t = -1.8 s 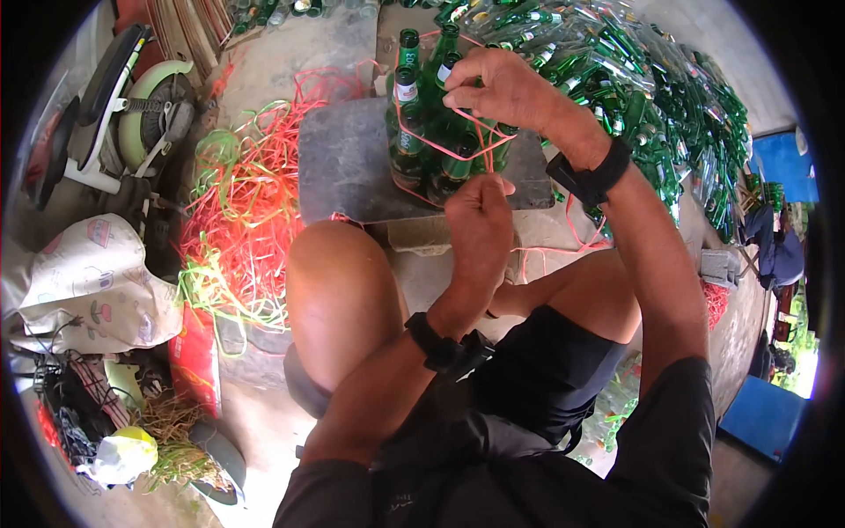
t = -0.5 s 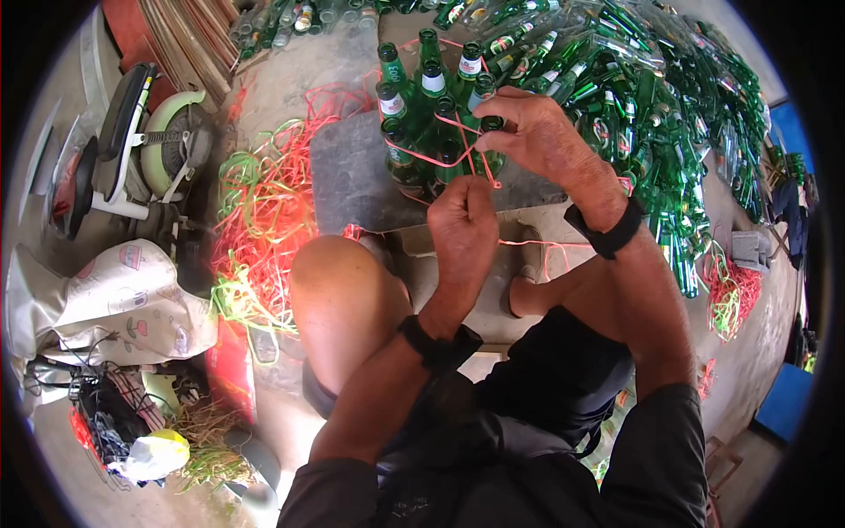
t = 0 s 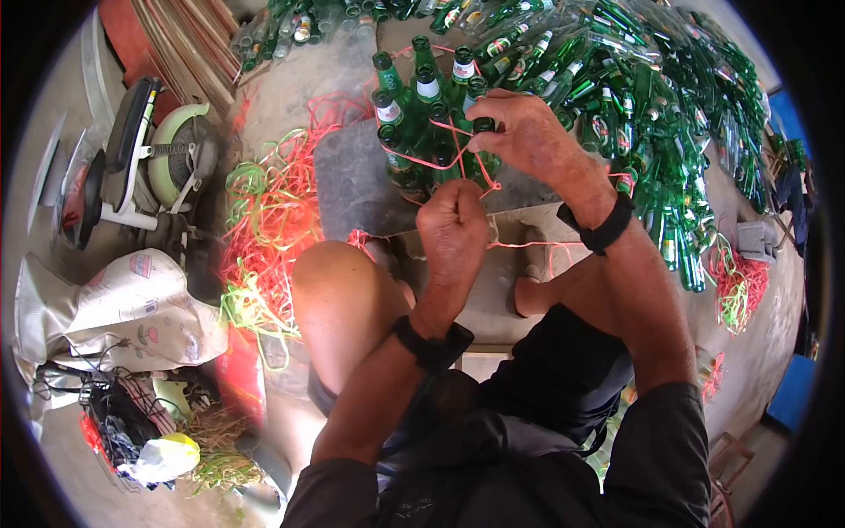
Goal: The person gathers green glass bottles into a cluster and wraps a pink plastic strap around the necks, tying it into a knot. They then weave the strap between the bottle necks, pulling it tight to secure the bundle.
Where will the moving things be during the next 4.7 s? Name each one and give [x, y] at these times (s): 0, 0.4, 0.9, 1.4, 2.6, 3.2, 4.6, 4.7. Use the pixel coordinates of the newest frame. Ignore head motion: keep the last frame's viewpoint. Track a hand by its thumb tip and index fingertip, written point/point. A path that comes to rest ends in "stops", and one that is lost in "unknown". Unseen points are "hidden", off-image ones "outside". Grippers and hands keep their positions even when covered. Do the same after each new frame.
pink plastic strap: [458, 154] [461, 153] [462, 143] [451, 141] [444, 152] [438, 161] [425, 157] [423, 156]
left hand: [468, 190]/[480, 191] [461, 174]/[462, 186] [446, 134]/[443, 149] [422, 126]/[424, 132] [410, 155]/[413, 152] [410, 168]/[414, 168] [422, 158]/[423, 156] [422, 158]/[423, 159]
right hand: [477, 141]/[475, 114] [477, 142]/[477, 115] [477, 148]/[474, 118] [474, 147]/[473, 118] [475, 137]/[471, 115] [475, 141]/[469, 118] [450, 134]/[420, 139] [450, 134]/[420, 142]

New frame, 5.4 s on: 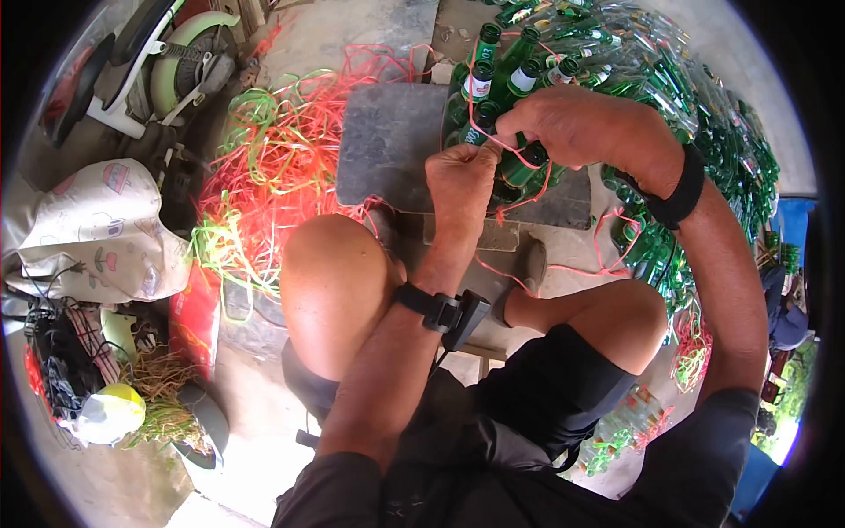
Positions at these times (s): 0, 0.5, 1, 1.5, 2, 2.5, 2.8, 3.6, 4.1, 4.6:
bundle of green glass bottles: [508, 119] [508, 119] [508, 119] [508, 119] [508, 119] [508, 119] [508, 119] [515, 124] [523, 127] [532, 128]
pink plastic strap: [503, 145] [504, 140] [516, 143] [524, 140] [523, 139] [521, 140] [519, 141] [511, 141] [512, 138] [522, 135]
left hand: [497, 142]/[496, 161] [496, 141]/[497, 163] [507, 141]/[508, 165] [508, 146]/[514, 157] [507, 146]/[518, 155] [500, 154]/[511, 158] [493, 151]/[506, 155] [480, 145]/[486, 151] [475, 138]/[472, 139] [483, 126]/[476, 130]
right hand: [559, 146]/[520, 146] [551, 124]/[553, 124] [571, 124]/[592, 118] [561, 101]/[575, 97] [545, 92]/[547, 95] [548, 98]/[542, 106] [556, 103]/[548, 108] [529, 171]/[545, 141] [534, 172]/[551, 151] [533, 172]/[550, 155]

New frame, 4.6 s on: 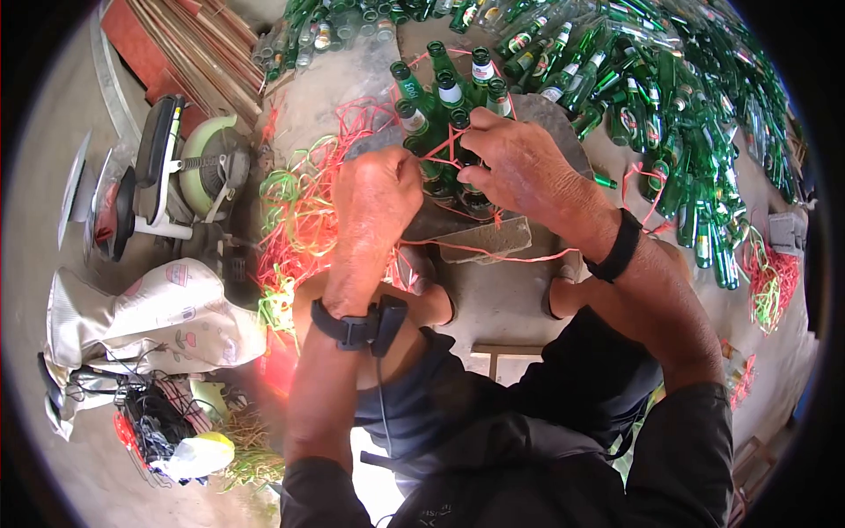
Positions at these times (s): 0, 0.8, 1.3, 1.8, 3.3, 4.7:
bundle of green glass bottles: [458, 136] [459, 135] [454, 135] [452, 135] [441, 140] [447, 142]
left hand: [407, 159]/[407, 163] [418, 121]/[417, 124] [402, 132]/[414, 131] [406, 137]/[415, 132] [416, 145]/[411, 149] [427, 136]/[424, 143]
right hand: [469, 176]/[477, 154] [472, 173]/[473, 154] [475, 171]/[474, 152] [480, 165]/[475, 149] [448, 130]/[435, 129] [444, 126]/[454, 116]

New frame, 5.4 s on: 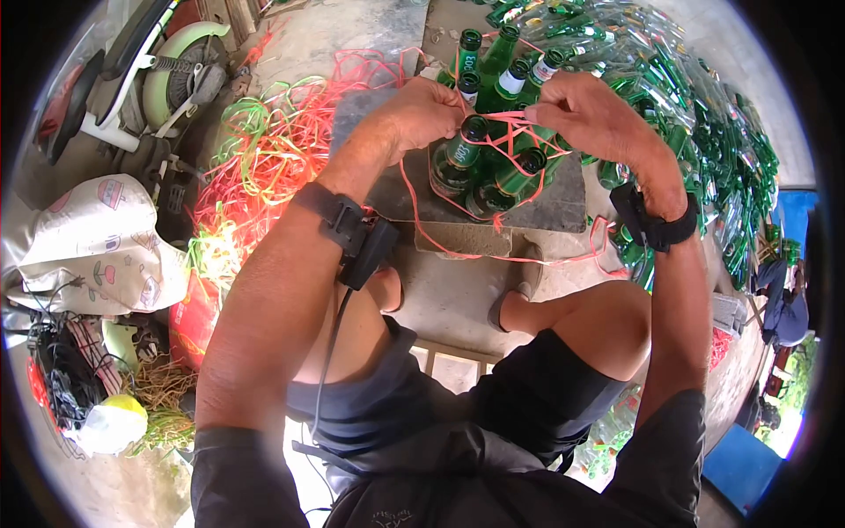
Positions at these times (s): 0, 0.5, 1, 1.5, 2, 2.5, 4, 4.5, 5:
pink plastic strap: [502, 127] [503, 124] [504, 125] [503, 125] [500, 125] [493, 121] [499, 123] [519, 124] [536, 128]
left hand: [467, 116]/[475, 122] [470, 114]/[475, 122] [472, 116]/[476, 122] [464, 114]/[474, 117] [456, 107]/[458, 105] [455, 106]/[453, 105] [449, 92]/[472, 67] [473, 117]/[485, 91] [499, 153]/[499, 126]
right hand: [534, 115]/[571, 119] [533, 100]/[554, 109] [534, 96]/[545, 96] [535, 101]/[541, 103] [542, 124]/[545, 125] [506, 168]/[527, 156] [512, 173]/[535, 155] [560, 166]/[572, 143] [583, 132]/[571, 105]

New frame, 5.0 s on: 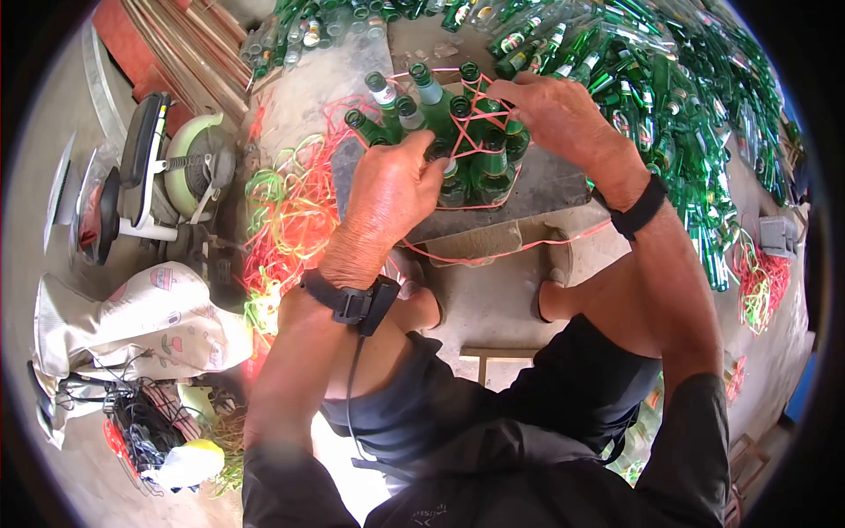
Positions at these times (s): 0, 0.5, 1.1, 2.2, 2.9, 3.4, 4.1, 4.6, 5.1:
bundle of green glass bottles: [446, 139] [446, 139] [449, 141] [457, 142] [450, 141] [445, 143] [437, 147] [429, 148] [429, 143]
pink plastic strap: [465, 127] [465, 130] [477, 127] [481, 125] [464, 130] [462, 131] [458, 104] [441, 147] [440, 159]
left hand: [440, 163]/[431, 140] [441, 164]/[430, 142] [473, 162]/[454, 159] [463, 122]/[461, 123] [436, 135]/[436, 128] [427, 152]/[430, 145] [435, 161]/[420, 159] [430, 168]/[427, 169] [433, 185]/[443, 162]
right hand: [520, 108]/[493, 89] [490, 156]/[501, 134] [510, 133]/[506, 109] [508, 140]/[505, 116] [508, 143]/[504, 120] [506, 141]/[496, 116] [468, 162]/[462, 144] [467, 158]/[460, 144] [471, 158]/[460, 138]

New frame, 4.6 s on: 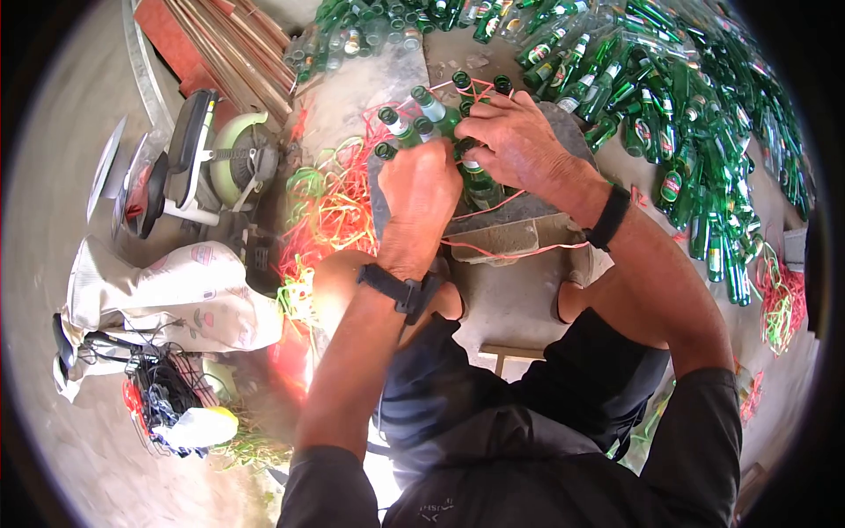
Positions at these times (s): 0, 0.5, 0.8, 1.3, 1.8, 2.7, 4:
pink plastic strap: [457, 143] [455, 153] [451, 156] stops
left hand: [447, 160]/[445, 161] [449, 174]/[458, 155] [448, 175]/[458, 160] [453, 171]/[457, 165] [463, 177]/[468, 173] [461, 167]/[470, 194] [457, 170]/[470, 194]
right hand: [479, 152]/[472, 140] [482, 153]/[472, 134] [478, 154]/[469, 136] [479, 154]/[470, 138] [481, 149]/[469, 133] [477, 156]/[467, 162] [464, 116]/[461, 120]

